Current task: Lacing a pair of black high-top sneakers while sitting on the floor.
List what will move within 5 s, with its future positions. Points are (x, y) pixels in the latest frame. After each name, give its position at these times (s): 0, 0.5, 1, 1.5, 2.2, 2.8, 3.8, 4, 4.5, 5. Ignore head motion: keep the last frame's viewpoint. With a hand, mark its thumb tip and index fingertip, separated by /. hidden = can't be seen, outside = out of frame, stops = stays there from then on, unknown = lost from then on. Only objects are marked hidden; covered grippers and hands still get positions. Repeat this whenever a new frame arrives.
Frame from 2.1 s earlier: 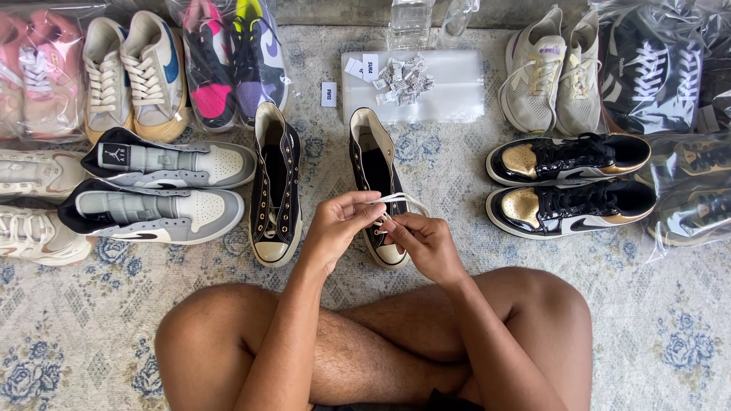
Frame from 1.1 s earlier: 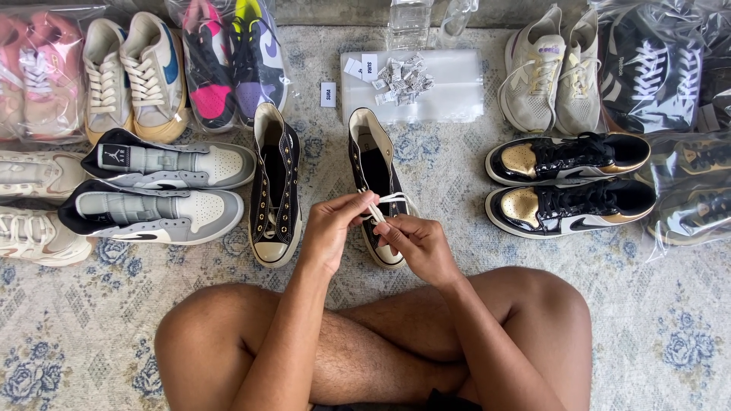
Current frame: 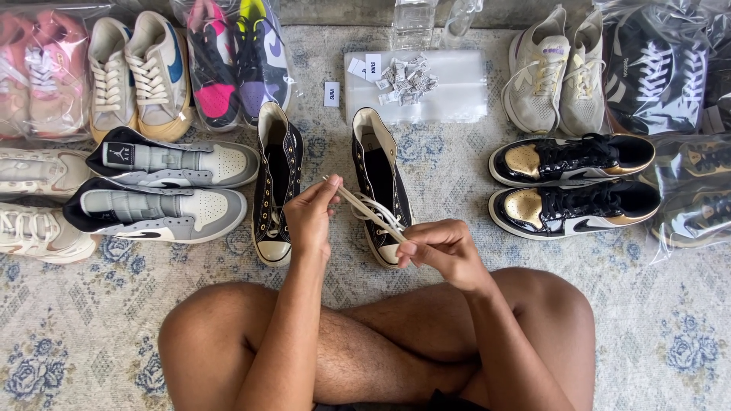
white shoelace: (375, 213) (396, 216) (411, 230) (400, 233) (394, 231) (356, 215) (343, 212) (347, 221) (316, 227) (313, 235)
left hand: (338, 179)/(336, 181) (335, 182)/(331, 184) (349, 225)/(345, 223) (354, 208)/(355, 209) (388, 223)/(400, 216) (328, 193)/(329, 179) (317, 205)/(310, 191) (321, 218)/(314, 201) (286, 225)/(277, 213) (280, 236)/(268, 223)
right hand: (406, 245)/(401, 258) (472, 238)/(461, 250) (496, 233)/(486, 252) (442, 222)/(432, 236) (403, 231)/(398, 247) (381, 231)/(373, 244) (379, 220)/(378, 215) (380, 215)/(379, 209) (377, 220)/(378, 217) (380, 222)/(379, 218)

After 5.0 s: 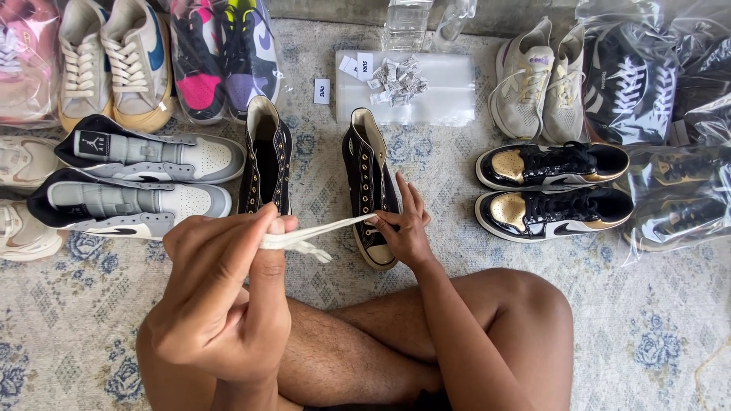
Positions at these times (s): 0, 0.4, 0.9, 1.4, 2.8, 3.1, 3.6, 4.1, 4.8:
white shoelace: (314, 233) (313, 207) (356, 207) (363, 212) (311, 216) (318, 219) (309, 217) stops
left hand: (279, 233)/(270, 219) (272, 178)/(275, 159) (342, 222)/(345, 224) (363, 219)/(364, 213) (374, 239)/(368, 248) (381, 254)/(377, 254) (362, 234)/(363, 235) (374, 224)/(371, 229) (374, 231)/(368, 231)
right hand: (369, 221)/(368, 216) (372, 215)/(370, 212) (370, 215)/(367, 210) (368, 214)/(364, 207) (387, 217)/(381, 232) (379, 234)/(378, 233) (379, 234)/(376, 231) (381, 233)/(378, 230) (394, 231)/(389, 230)

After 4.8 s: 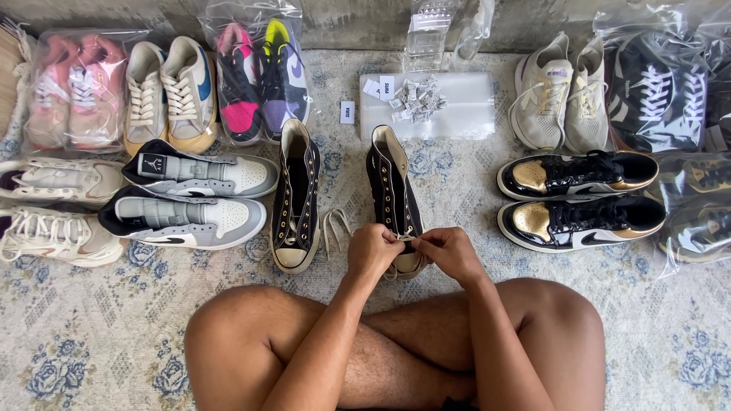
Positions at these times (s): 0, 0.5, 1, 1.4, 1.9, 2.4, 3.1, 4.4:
white shoelace: (338, 231) (411, 251) (414, 228) (415, 223) (405, 234) (381, 201) (370, 209) (376, 213)
left hand: (400, 245)/(394, 245) (396, 252)/(401, 250) (394, 246)/(400, 225) (412, 247)/(400, 227) (410, 235)/(403, 232) (403, 234)/(401, 231) (397, 233)/(394, 231) (396, 224)/(390, 233)
right hand: (419, 244)/(415, 244) (435, 246)/(431, 256) (445, 209)/(443, 225) (448, 195)/(441, 219) (402, 212)/(400, 230) (330, 124)/(317, 121) (412, 235)/(402, 226) (410, 245)/(412, 249)

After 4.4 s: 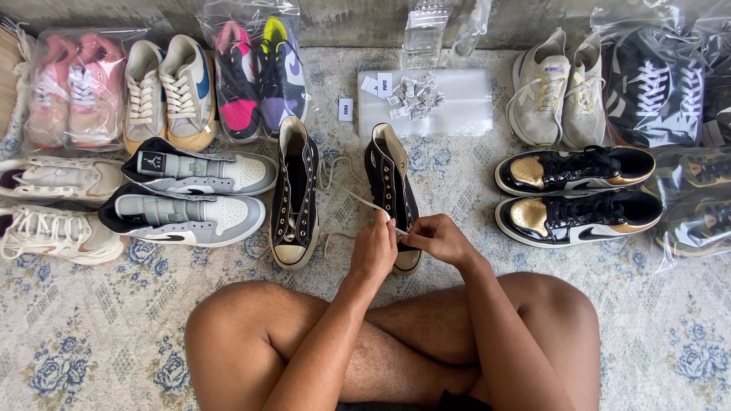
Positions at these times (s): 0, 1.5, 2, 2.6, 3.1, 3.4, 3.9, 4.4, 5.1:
white shoelace: (375, 209) (370, 205) (370, 205) (373, 206) (375, 209) (394, 231) (398, 235) stops
right hand: (409, 241)/(411, 245) (410, 239)/(406, 237) (409, 240)/(403, 235) (416, 244)/(415, 242) (415, 243)/(411, 241) (422, 246)/(421, 247) stops

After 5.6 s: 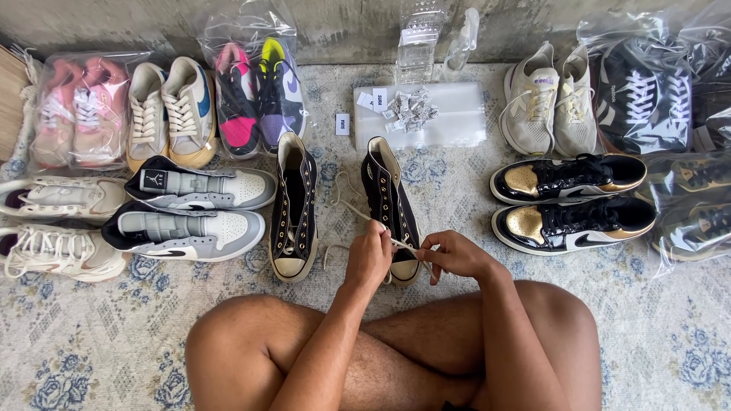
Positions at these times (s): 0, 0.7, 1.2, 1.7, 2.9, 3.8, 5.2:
white shoelace: (397, 243) (397, 244) (398, 243) (399, 246) (406, 245) (380, 221) (413, 243)
right hand: (423, 254)/(423, 263) (422, 260)/(419, 264) (418, 255)/(413, 250) (426, 259)/(424, 267) (445, 264)/(451, 268) (394, 238)/(392, 229) (453, 254)/(454, 258)

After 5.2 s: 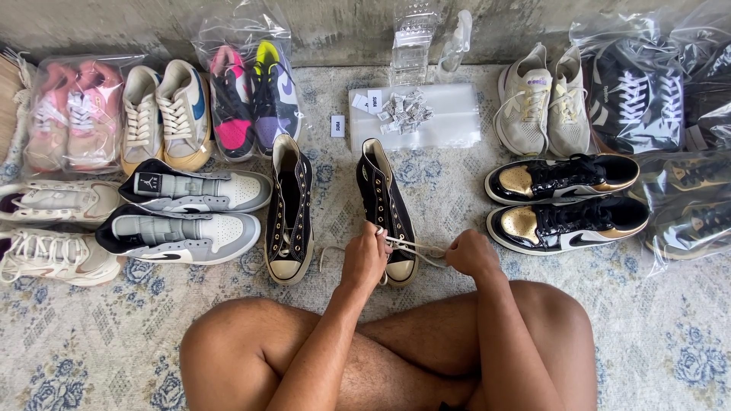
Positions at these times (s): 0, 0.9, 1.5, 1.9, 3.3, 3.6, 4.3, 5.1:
white shoelace: (408, 244) (384, 235) (402, 244) (404, 245) (401, 244) (399, 237) (393, 242) (380, 251)
left hand: (385, 233)/(381, 241) (386, 236)/(381, 240) (386, 231)/(381, 240) (387, 231)/(381, 240) (387, 247)/(388, 234) (397, 246)/(396, 235) (384, 238)/(385, 234) (369, 237)/(373, 236)
right hand: (448, 255)/(449, 259) (394, 244)/(391, 238) (421, 248)/(422, 247) (431, 252)/(432, 252) (420, 251)/(422, 253) (409, 251)/(404, 252) (408, 245)/(407, 246) (394, 269)/(391, 269)

